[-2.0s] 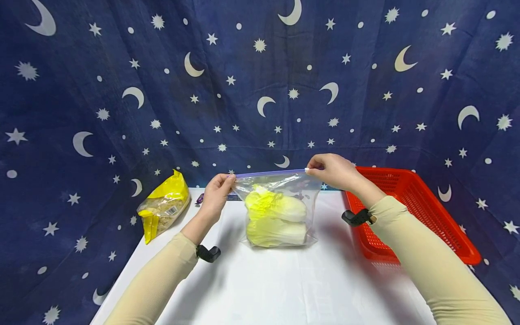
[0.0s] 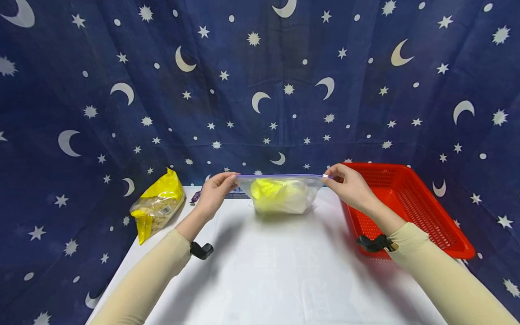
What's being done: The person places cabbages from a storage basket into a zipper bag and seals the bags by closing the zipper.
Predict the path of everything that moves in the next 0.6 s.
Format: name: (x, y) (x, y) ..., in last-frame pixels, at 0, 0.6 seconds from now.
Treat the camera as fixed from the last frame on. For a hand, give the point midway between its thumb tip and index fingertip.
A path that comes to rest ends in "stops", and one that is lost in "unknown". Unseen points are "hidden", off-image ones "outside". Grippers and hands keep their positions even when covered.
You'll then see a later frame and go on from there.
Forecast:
clear zipper bag of cabbages: (280, 193) (276, 218)
left hand: (238, 176) (234, 226)
right hand: (326, 179) (323, 233)

